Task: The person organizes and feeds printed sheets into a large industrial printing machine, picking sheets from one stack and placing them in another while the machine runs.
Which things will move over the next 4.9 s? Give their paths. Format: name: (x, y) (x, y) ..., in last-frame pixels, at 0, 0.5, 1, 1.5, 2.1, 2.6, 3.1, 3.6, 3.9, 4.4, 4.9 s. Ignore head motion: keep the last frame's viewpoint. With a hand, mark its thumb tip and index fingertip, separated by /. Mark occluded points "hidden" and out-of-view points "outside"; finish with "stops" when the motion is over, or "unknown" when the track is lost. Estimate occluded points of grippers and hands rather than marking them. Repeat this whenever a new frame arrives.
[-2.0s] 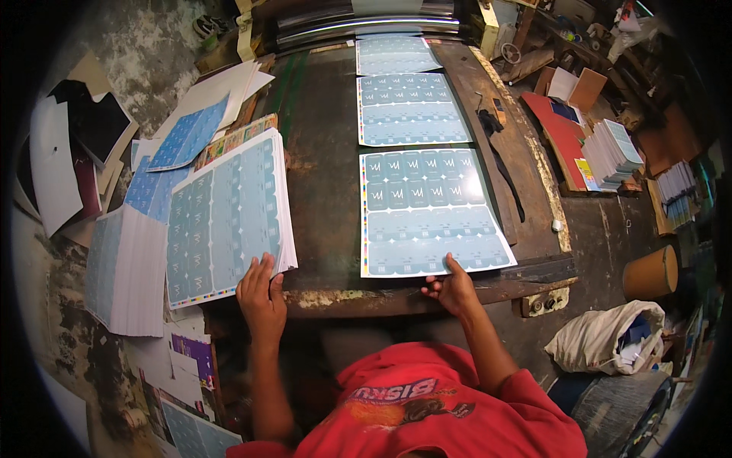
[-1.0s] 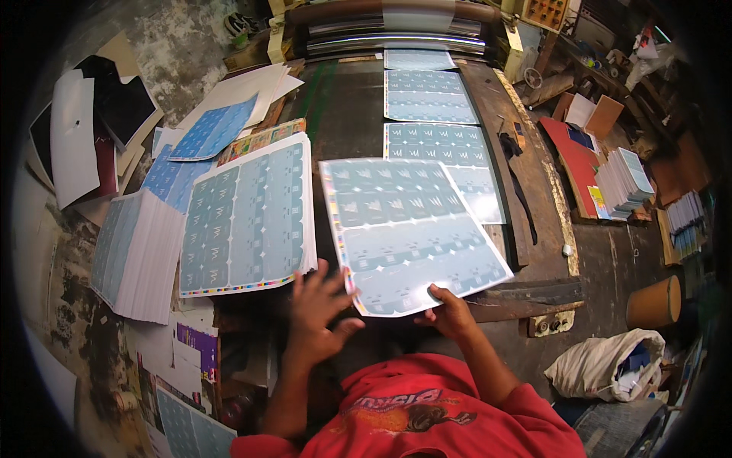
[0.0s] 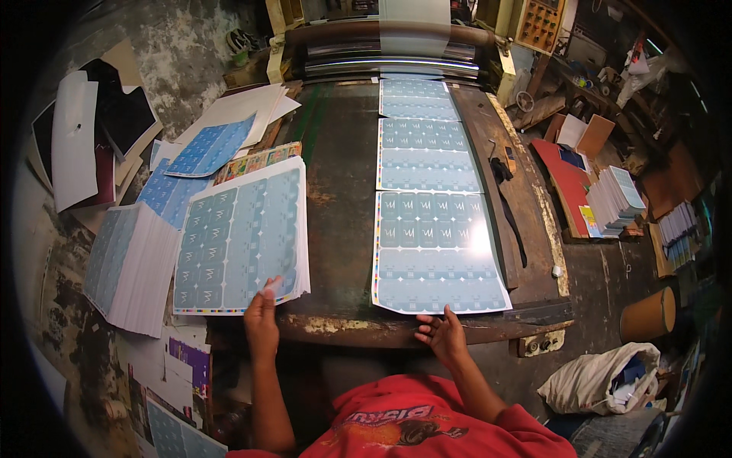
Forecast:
light blue printed sheet: (437, 250) (403, 115) stops
light blue printed sheet: (238, 240) (395, 271) (436, 317) (427, 287) (416, 155) stops
light blue printed sheet: hidden (240, 240) (240, 240) (242, 238) (228, 236) (231, 239) (228, 231) (233, 232) (361, 228) (435, 251) (434, 217)
left hand: (267, 290)/(277, 284) (376, 371)/(372, 357) (303, 299)/(286, 279) (295, 289)/(286, 278) (271, 287)/(273, 277) (290, 283)/(287, 280) (303, 293)/(294, 279) (259, 292)/(271, 286) (358, 345)/(351, 320) (297, 301)/(291, 289) (260, 295)/(274, 294)
right hand: (450, 306)/(427, 312) (446, 320)/(434, 315) (447, 382)/(438, 384) (466, 355)/(444, 358) (427, 300)/(416, 288) (239, 167)/(242, 163) (316, 187)/(325, 167) (428, 232)/(429, 230) (402, 284)/(390, 290) (437, 299)/(420, 309) (446, 272)/(434, 275)

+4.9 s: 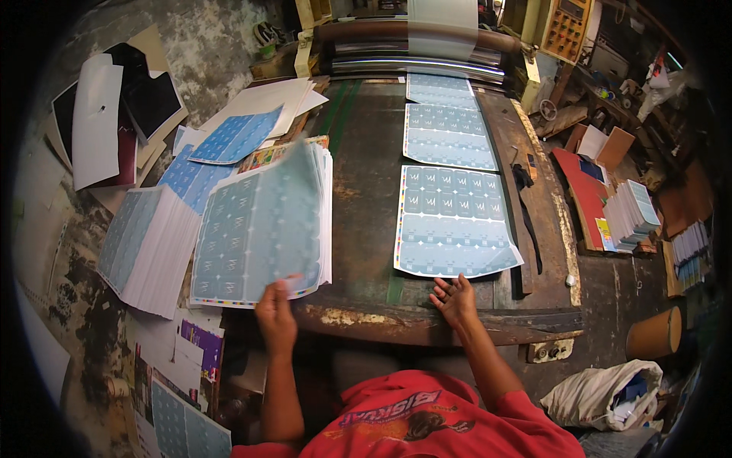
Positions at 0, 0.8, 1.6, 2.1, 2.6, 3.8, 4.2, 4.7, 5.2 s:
light blue printed sheet: (454, 218) (456, 173) stops
light blue printed sheet: (261, 229) (446, 294) (456, 241) (457, 137) stops
light blue printed sheet: hidden (258, 235) (258, 235) (261, 251) (296, 245) (469, 231) (422, 112) stops
light blue printed sheet: hidden hidden hidden hidden hidden (273, 231) (317, 227) (445, 285) (452, 281)
left hand: (280, 282)/(294, 282) (309, 292)/(309, 279) (302, 278)/(302, 271) (311, 276)/(307, 267) (320, 289)/(323, 287) (303, 295)/(302, 284) (309, 305)/(315, 297) (324, 295)/(315, 275) (307, 290)/(311, 285)
right hand: (462, 273)/(450, 276) (444, 354)/(433, 357) (455, 283)/(439, 287) (480, 279)/(474, 273) (462, 290)/(448, 282) (457, 285)/(439, 291) (443, 284)/(433, 276) (446, 340)/(436, 345) (467, 336)/(444, 342)

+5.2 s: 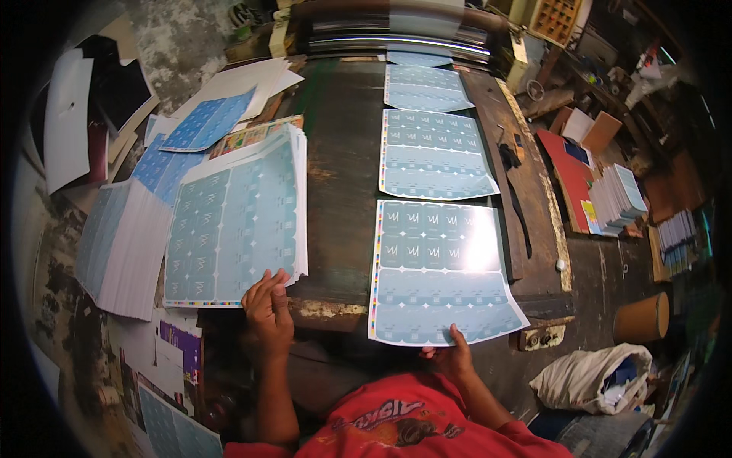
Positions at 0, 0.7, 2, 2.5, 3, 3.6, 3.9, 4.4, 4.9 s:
light blue printed sheet: (440, 270) (405, 106) stops
light blue printed sheet: (231, 226) (273, 222) (440, 274) (437, 235) (427, 63) stops
light blue printed sheet: hidden hidden (230, 228) (218, 236) (404, 271) (438, 303) (416, 289) (412, 280) (405, 239)
light blue printed sheet: hidden hidden hidden hidden (231, 223) (231, 223) (231, 223) (236, 228) (274, 221)
left hand: (282, 285)/(286, 277) (302, 301)/(305, 299) (286, 278)/(282, 267) (292, 281)/(292, 276) (375, 364)/(376, 348) (296, 281)/(287, 264) (279, 270)/(284, 266) (295, 264)/(286, 253) (311, 292)/(307, 290)
right hand: (455, 325)/(431, 331) (452, 311)/(442, 299) (458, 332)/(439, 333) (465, 312)/(460, 302) (439, 320)/(430, 313) (438, 372)/(425, 378) (457, 345)/(437, 350) (469, 312)/(449, 310) (460, 317)/(449, 302)

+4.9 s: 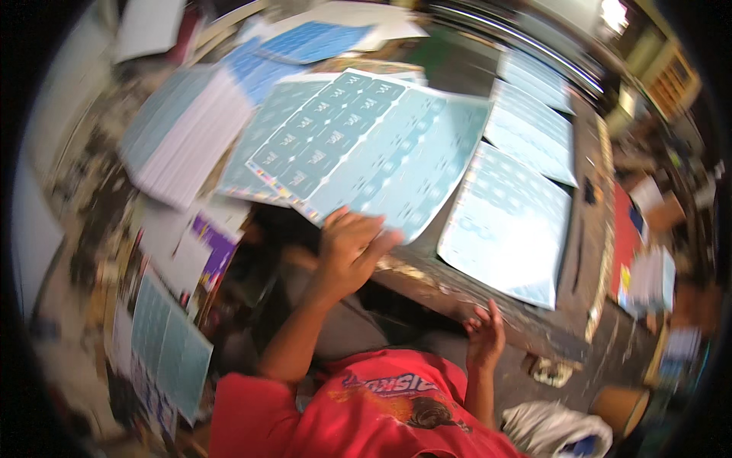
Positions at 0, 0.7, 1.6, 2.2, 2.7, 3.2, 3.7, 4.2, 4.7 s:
light blue printed sheet: (506, 223) (506, 223) (506, 223) (540, 115) (577, 96) stops
light blue printed sheet: (366, 155) (473, 289) (482, 251) (485, 212) (524, 180) (619, 119) stops
light blue printed sheet: hidden (323, 137) (323, 137) (323, 137) (323, 137) (410, 150) (498, 263) (520, 225) (527, 195)
left hand: (394, 237)/(387, 233) (375, 219)/(370, 193) (353, 210)/(352, 198) (346, 215)/(345, 208) (355, 216)/(351, 209) (389, 255)/(391, 245) (386, 246)/(375, 182) (366, 204)/(370, 194) (331, 180)/(345, 181)
right hand: (500, 320)/(492, 302) (458, 353)/(446, 351) (470, 334)/(478, 327) (519, 128)/(535, 132) (517, 192)/(531, 181) (488, 263)/(472, 249) (465, 311)/(449, 310) (500, 271)/(478, 268) (508, 244)/(492, 241)

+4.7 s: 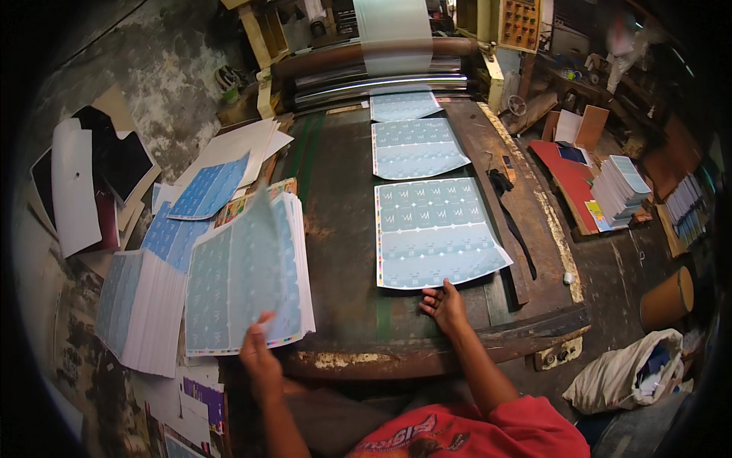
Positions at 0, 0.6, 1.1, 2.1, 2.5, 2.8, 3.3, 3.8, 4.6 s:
light blue printed sheet: (437, 231) (416, 134) stops
light blue printed sheet: (240, 275) (432, 299) (440, 286) (394, 127) stops
light blue printed sheet: hidden (245, 280) (245, 280) (291, 263) (434, 296) (454, 313) (458, 281) (416, 181) (416, 181)
light blue printed sheet: hidden hidden hidden hidden (244, 281) (244, 281) (245, 280) (307, 270) (443, 328)
left hand: (254, 325)/(269, 318) (335, 353)/(307, 310) (305, 337)/(293, 314) (324, 351)/(329, 348) (336, 351)/(298, 304) (316, 344)/(290, 311) (279, 318)/(281, 307) (322, 351)/(329, 350) (316, 343)/(291, 310)
right hand: (448, 279)/(433, 286) (439, 354)/(430, 359) (460, 336)/(439, 347) (440, 306)/(426, 300) (447, 350)/(437, 354) (453, 367)/(439, 373) (454, 329)/(440, 332) (452, 334)/(442, 325) (454, 390)/(441, 395)

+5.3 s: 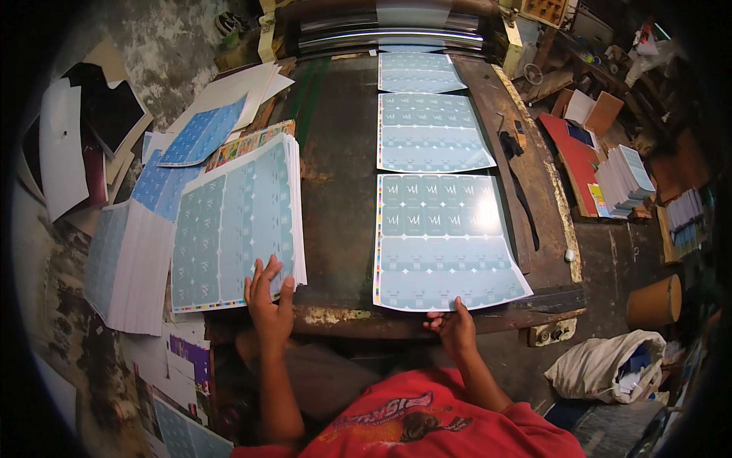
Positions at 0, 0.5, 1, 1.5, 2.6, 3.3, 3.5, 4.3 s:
light blue printed sheet: (444, 238) (417, 96) stops
light blue printed sheet: (231, 229) (250, 224) (427, 259) (446, 282) (434, 161) stops
light blue printed sheet: hidden hidden (231, 229) (231, 229) (317, 214) (444, 288) (448, 288) (447, 230)
left hand: (284, 279)/(278, 264) (279, 294)/(287, 286) (333, 317)/(322, 288) (296, 293)/(284, 274) (325, 322)/(330, 316) (293, 291)/(284, 270) (292, 290)/(284, 272) (272, 282)/(274, 272)
right hand: (461, 299)/(439, 303) (447, 289)/(442, 278) (444, 311)/(435, 310) (452, 344)/(440, 350) (460, 305)/(447, 293) (450, 354)/(440, 359) (452, 354)/(440, 358) (459, 304)/(457, 294)

